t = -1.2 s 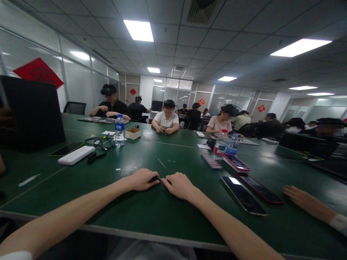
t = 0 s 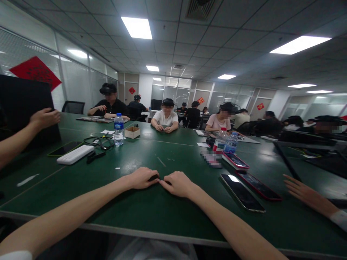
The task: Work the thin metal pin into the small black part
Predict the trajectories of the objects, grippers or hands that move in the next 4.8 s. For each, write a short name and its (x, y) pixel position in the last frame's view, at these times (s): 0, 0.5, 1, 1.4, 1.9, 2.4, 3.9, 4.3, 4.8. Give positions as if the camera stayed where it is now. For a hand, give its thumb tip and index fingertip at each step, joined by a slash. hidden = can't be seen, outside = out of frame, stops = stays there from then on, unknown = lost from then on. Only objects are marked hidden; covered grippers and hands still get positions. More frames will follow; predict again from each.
dark-handled screwdriver with thin metal pin: (166, 182) (168, 180) (168, 180) (168, 180) (168, 181) (167, 180) (168, 172) (166, 168) (166, 167)
small black part: (154, 178) (154, 178) (154, 177) (154, 178) (154, 178) (155, 178) (156, 172) stops
left hand: (159, 181)/(159, 178) (159, 182)/(158, 178) (159, 182)/(158, 178) (159, 182)/(159, 178) (159, 182)/(159, 178) (159, 182)/(158, 179) (159, 179)/(159, 170) stops
right hand: (161, 182)/(166, 185) (162, 179)/(168, 182) (162, 179)/(168, 183) (162, 179)/(169, 183) (162, 180)/(169, 184) (161, 179)/(168, 184) (170, 173)/(170, 176) (169, 171)/(165, 169) (169, 171)/(164, 167)

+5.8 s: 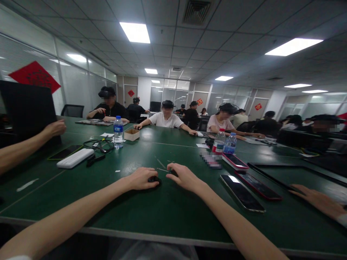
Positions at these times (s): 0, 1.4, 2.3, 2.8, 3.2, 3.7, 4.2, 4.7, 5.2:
dark-handled screwdriver with thin metal pin: (171, 172) (172, 170) (175, 168) (174, 169) (173, 169) (170, 169) (174, 168) (174, 170) (178, 171)
small black part: (155, 180) (156, 181) (161, 188) stops
left hand: (158, 184)/(156, 180) (157, 186)/(161, 180) (163, 193)/(166, 188) (163, 194)/(169, 189) (163, 194)/(166, 191) (164, 193)/(165, 191) (164, 193)/(166, 190) stops
right hand: (168, 176)/(167, 170) (172, 173)/(169, 170) (174, 162)/(176, 158) (172, 164)/(176, 159) (169, 167)/(171, 162) (164, 167)/(166, 164) (171, 164)/(174, 160) (173, 166)/(174, 161) (178, 168)/(179, 163)

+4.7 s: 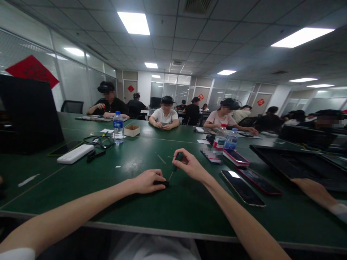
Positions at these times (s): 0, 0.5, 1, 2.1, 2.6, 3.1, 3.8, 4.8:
dark-handled screwdriver with thin metal pin: (175, 165) (179, 167) (182, 169) (174, 171) (180, 175) (183, 176) (186, 170) (185, 172)
small black part: (162, 183) (162, 184) (162, 184) (162, 183) (163, 183) (162, 183) (151, 171) hidden
left hand: (164, 188)/(167, 185) (165, 188)/(168, 184) (165, 189)/(168, 184) (165, 187)/(165, 185) (166, 187)/(166, 183) (165, 187)/(166, 184) (155, 174)/(159, 169) unknown
right hand: (174, 162)/(175, 157) (179, 164)/(179, 159) (181, 167)/(182, 163) (173, 177)/(175, 173) (179, 179)/(177, 177) (182, 180)/(179, 178) (183, 173)/(181, 171) (182, 175)/(180, 171)

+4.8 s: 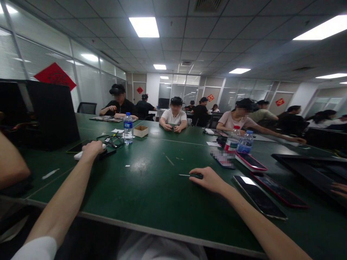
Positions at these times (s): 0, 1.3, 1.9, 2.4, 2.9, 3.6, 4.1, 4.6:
small black part: hidden hidden hidden hidden hidden (147, 153) (169, 181) (169, 181)

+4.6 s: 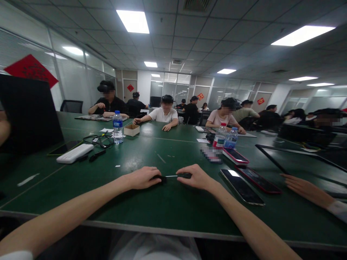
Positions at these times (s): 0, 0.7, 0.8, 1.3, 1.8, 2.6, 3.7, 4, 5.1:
dark-handled screwdriver with thin metal pin: (182, 176) (181, 176) (181, 177) (180, 176) (178, 172) (180, 178) (177, 178) (177, 177) (173, 181)
right hand: (180, 178)/(175, 175) (180, 180)/(176, 176) (180, 180)/(176, 175) (179, 179)/(175, 176) (178, 176)/(175, 174) (177, 181)/(175, 177) (175, 181)/(173, 178) (175, 180)/(173, 178) (170, 187)/(168, 180)

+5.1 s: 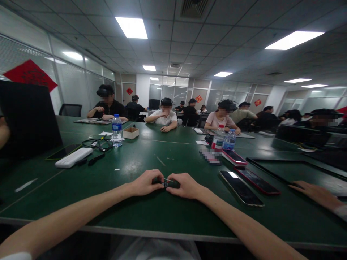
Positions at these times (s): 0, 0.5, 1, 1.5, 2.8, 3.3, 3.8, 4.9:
left hand: (163, 187)/(163, 182) (163, 185)/(164, 182) (161, 182)/(162, 180) (161, 184)/(166, 181) (161, 182)/(164, 179) (160, 183)/(163, 179) (160, 184)/(163, 179) (160, 176)/(166, 170)

